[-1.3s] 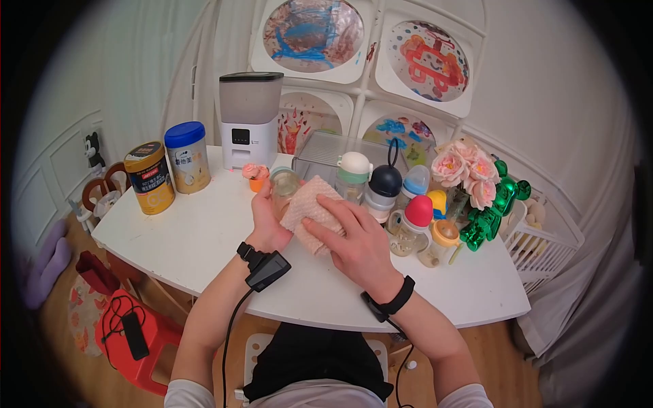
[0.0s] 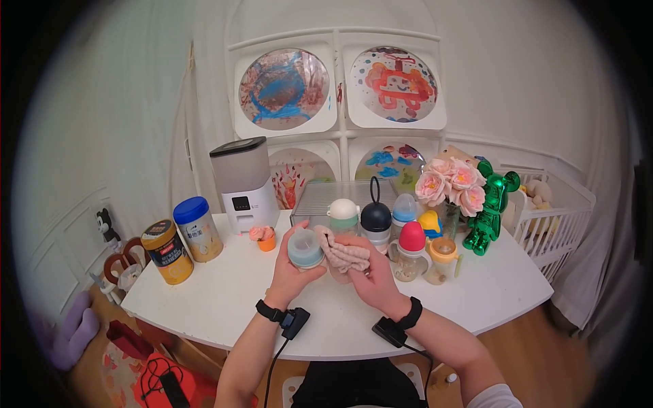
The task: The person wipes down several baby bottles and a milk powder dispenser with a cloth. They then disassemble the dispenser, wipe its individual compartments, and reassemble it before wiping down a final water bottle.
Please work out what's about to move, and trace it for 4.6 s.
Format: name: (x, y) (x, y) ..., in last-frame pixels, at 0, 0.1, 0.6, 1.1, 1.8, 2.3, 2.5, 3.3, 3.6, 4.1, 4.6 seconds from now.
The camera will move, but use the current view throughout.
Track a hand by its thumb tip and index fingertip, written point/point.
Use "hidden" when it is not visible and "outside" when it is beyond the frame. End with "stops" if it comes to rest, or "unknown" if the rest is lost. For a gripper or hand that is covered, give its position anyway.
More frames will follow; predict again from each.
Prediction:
small baby bottle with light teal collar: (305, 251) (319, 259) (325, 255) (330, 253) (368, 256) stops
pink cleaning cloth: (342, 253) (356, 245) (335, 249) (478, 199) (484, 269) (482, 289) stops
left hand: (327, 269)/(303, 223) (338, 281)/(313, 222) (338, 276)/(319, 232) (338, 268)/(325, 237) (382, 264)/(359, 241) (342, 239)/(326, 227) (336, 229)/(327, 226) (353, 272)/(347, 279) (352, 278)/(342, 283) stops
right hand: (348, 264)/(338, 240) (359, 250)/(350, 229) (347, 275)/(330, 269) (463, 226)/(454, 203) (487, 276)/(480, 268) (490, 280)/(479, 259) (464, 247)/(460, 229) (419, 250)/(416, 247) (411, 257)/(412, 258) (394, 264)/(395, 263) (393, 265)/(394, 264)

